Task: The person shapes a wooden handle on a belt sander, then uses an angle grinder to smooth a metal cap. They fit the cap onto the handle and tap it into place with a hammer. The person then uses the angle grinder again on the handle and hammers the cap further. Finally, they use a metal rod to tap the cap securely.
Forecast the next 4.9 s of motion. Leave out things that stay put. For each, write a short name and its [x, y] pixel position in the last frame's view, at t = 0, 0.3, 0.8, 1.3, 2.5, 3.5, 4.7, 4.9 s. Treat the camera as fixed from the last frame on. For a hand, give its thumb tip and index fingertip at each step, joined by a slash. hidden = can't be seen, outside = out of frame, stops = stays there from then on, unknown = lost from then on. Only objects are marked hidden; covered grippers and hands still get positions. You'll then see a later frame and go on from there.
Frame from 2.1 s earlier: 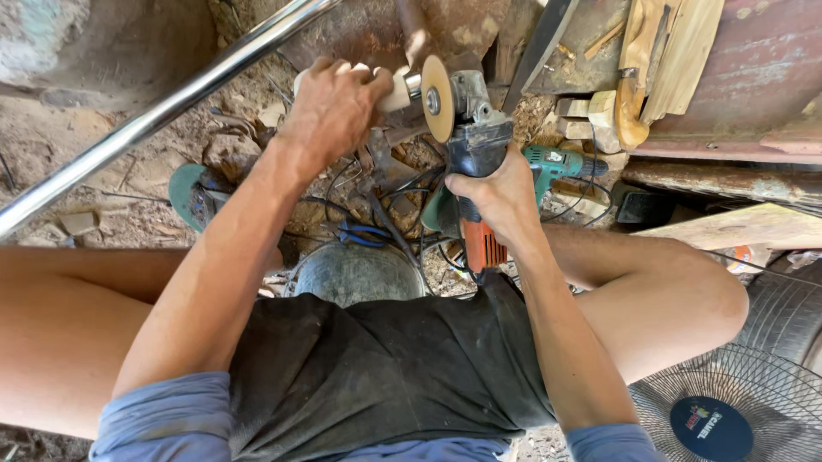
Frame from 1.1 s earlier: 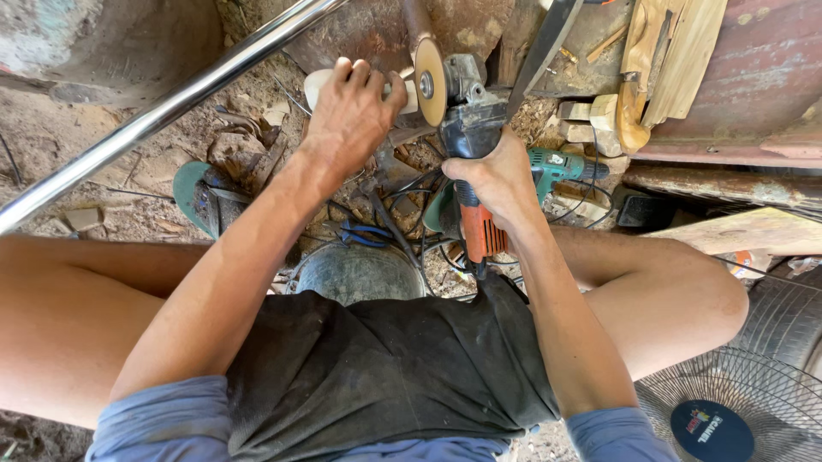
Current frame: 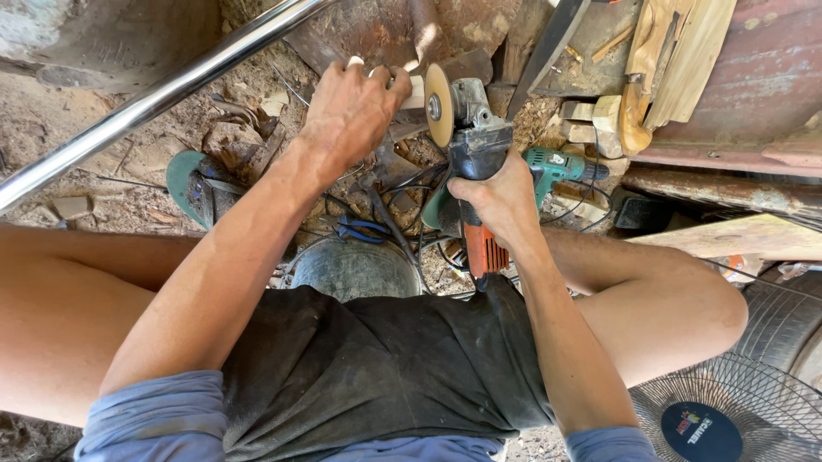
orange and black angle grinder: [477, 164] [475, 148] [481, 170] [478, 166] [567, 105] [635, 70] [621, 49] [621, 49]
pale curved wooden handle: [370, 87] [369, 87] [373, 92] [374, 90] [415, 119] [493, 108] [470, 95] [443, 134]
shiny metal ring cap: hidden hidden [425, 95] hidden [430, 74] [503, 83] [508, 42] [495, 100]
left hand: [372, 106]/[397, 71] [372, 108]/[396, 75] [366, 113]/[393, 76] [366, 114]/[399, 78] [428, 136]/[419, 86] [521, 129]/[503, 101] [486, 114]/[484, 56] [464, 163]/[458, 88]
right hand: [454, 184]/[470, 153] [450, 168]/[464, 139] [457, 186]/[479, 150] [455, 187]/[472, 157] [564, 92]/[553, 100] [629, 50]/[626, 59] [601, 29]/outside [512, 107]/[502, 37]

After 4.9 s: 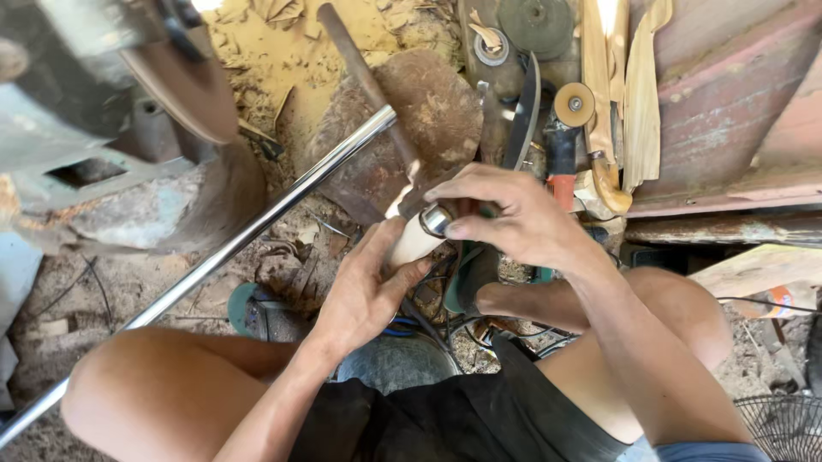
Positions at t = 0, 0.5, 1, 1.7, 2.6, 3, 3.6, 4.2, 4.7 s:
pale curved wooden handle: [408, 246] [370, 260] [358, 257] [353, 252] [355, 256] [358, 252] [362, 256] [337, 278] [331, 271]
shiny metal ring cap: [437, 219] [419, 197] [405, 218] [410, 214] [413, 209] [420, 211] [410, 223] [363, 240] [330, 251]
dark-handled hammer: [421, 321] [421, 321] [421, 321] [421, 321] [421, 321] [421, 321] [421, 321] [421, 321] [406, 300]
left hand: [426, 264]/[413, 215] [391, 282]/[369, 234] [383, 272]/[357, 225] [379, 274]/[348, 227] [375, 278]/[349, 233] [375, 274]/[349, 238] [376, 277]/[357, 243] [359, 282]/[333, 247] [365, 265]/[350, 251]
right hand: [447, 224]/[430, 183] [435, 219]/[440, 183] [412, 242]/[405, 177] [428, 228]/[408, 183] [432, 221]/[417, 184] [433, 216]/[416, 192] [418, 213]/[407, 212] [431, 252]/[435, 255] [399, 307]/[405, 283]

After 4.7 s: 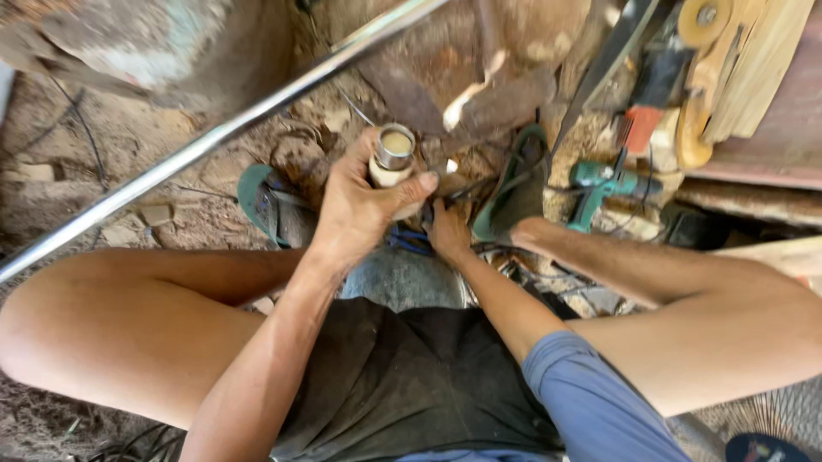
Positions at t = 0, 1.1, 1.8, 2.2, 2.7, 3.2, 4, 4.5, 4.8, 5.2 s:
pale curved wooden handle: [390, 171] [509, 113] [509, 107] [525, 137] [514, 103] [522, 108] [516, 127] [520, 104] stops
shiny metal ring cap: [394, 145] [542, 98] [541, 86] [544, 72] [527, 88] [537, 102] [528, 49] [537, 82] [544, 89] [543, 91]
dark-handled hammer: [433, 218] [800, 223] [771, 184] [683, 206] [683, 200] [740, 186] [719, 201] [667, 200] outside [814, 181]
left hand: [437, 173]/[417, 150] [564, 122]/[553, 104] [568, 122]/[537, 69] [551, 113]/[547, 58] [551, 111]/[542, 93] [559, 114]/[563, 78] [559, 98]/[528, 62] [558, 112]/[556, 76] [551, 113]/[545, 92] [548, 119]/[557, 87]
right hand: [425, 224]/[438, 199] [636, 141]/[654, 138] [666, 163]/[656, 177] [632, 158]/[612, 189] [601, 162]/[609, 184] [601, 153]/[618, 162] [645, 157]/[622, 188] [588, 172]/[594, 186] [725, 201]/[712, 202] [664, 171]/[665, 182]

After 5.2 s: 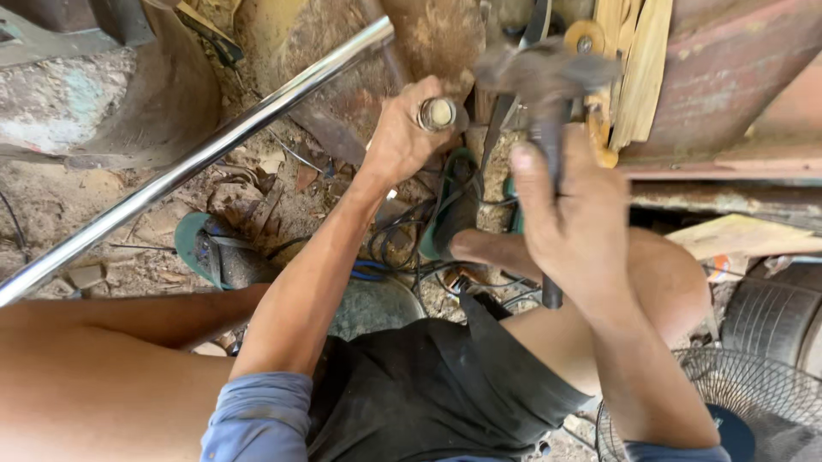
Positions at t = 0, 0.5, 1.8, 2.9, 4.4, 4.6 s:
shiny metal ring cap: [438, 113] [422, 87] [438, 120] [421, 110] [431, 119] [433, 108]
dark-handled hammer: [548, 148] [546, 163] [594, 142] [515, 183] [520, 179] [667, 138]
left hand: [449, 136]/[449, 108] [451, 113]/[431, 77] [461, 155]/[451, 138] [456, 144]/[440, 130] [460, 141]/[448, 120] [458, 139]/[442, 123]
right hand: [524, 165]/[536, 175] [539, 156]/[531, 170] [579, 166]/[573, 182] [505, 163]/[503, 194] [502, 159]/[504, 192] [630, 133]/[592, 164]

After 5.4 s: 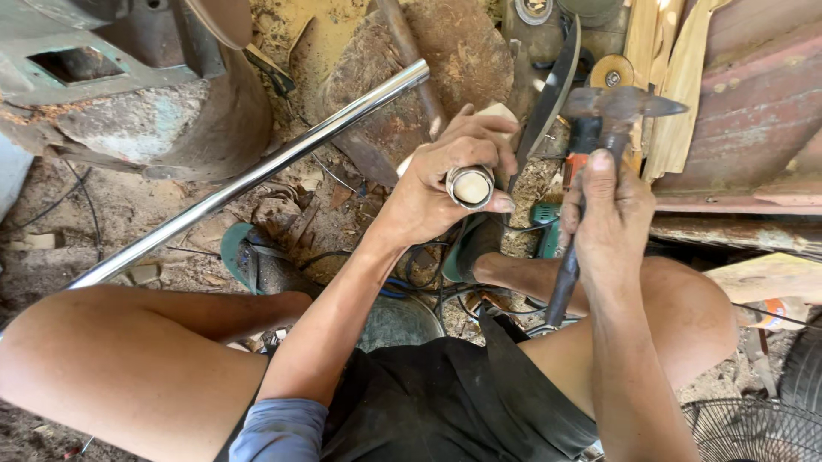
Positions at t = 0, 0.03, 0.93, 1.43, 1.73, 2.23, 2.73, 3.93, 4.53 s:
pale curved wooden handle: [462, 160] [461, 161] [390, 216] [368, 220] [364, 229] [387, 237] hidden [393, 196] [393, 196]
shiny metal ring cap: [471, 187] [470, 187] [402, 205] [413, 226] [412, 221] [465, 179] [427, 211] [357, 195] outside
dark-handled hammer: [597, 180] [592, 182] [450, 265] [441, 265] hidden hidden hidden [375, 240] [375, 240]
left hand: [510, 208]/[498, 167] [509, 205]/[498, 162] [426, 234]/[410, 194] [400, 239]/[400, 203] [397, 241]/[397, 201] [423, 240]/[388, 213] [392, 213]/[392, 191] [352, 200]/[351, 195] outside
right hand: [600, 157]/[579, 186] [594, 159]/[574, 186] [418, 245]/[430, 231] [416, 249]/[420, 230] [423, 210]/[424, 202] [475, 173]/[457, 179] [415, 231]/[436, 194] [386, 263]/[389, 260] [422, 123]/[454, 97]

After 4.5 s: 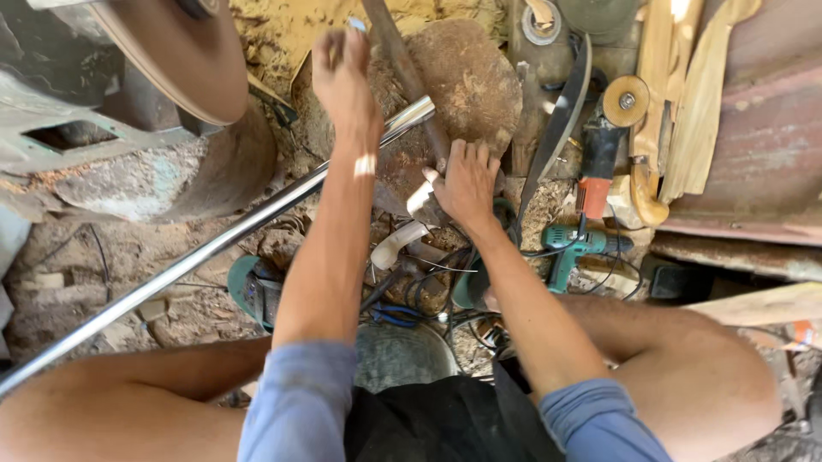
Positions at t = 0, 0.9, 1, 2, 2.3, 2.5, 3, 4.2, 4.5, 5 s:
shiny metal ring cap: [356, 26] hidden hidden hidden hidden hidden hidden outside outside [818, 425]
left hand: [351, 39]/[349, 38] outside/[335, 4] [344, 21]/[350, 37] [475, 251]/[463, 235] outside/[801, 181] outside outside outside outside outside/[814, 409]
right hand: [421, 178]/[452, 150] [414, 183]/[441, 162] [413, 179]/[441, 160] [423, 241]/[426, 243] [580, 142]/[554, 152] outside unknown

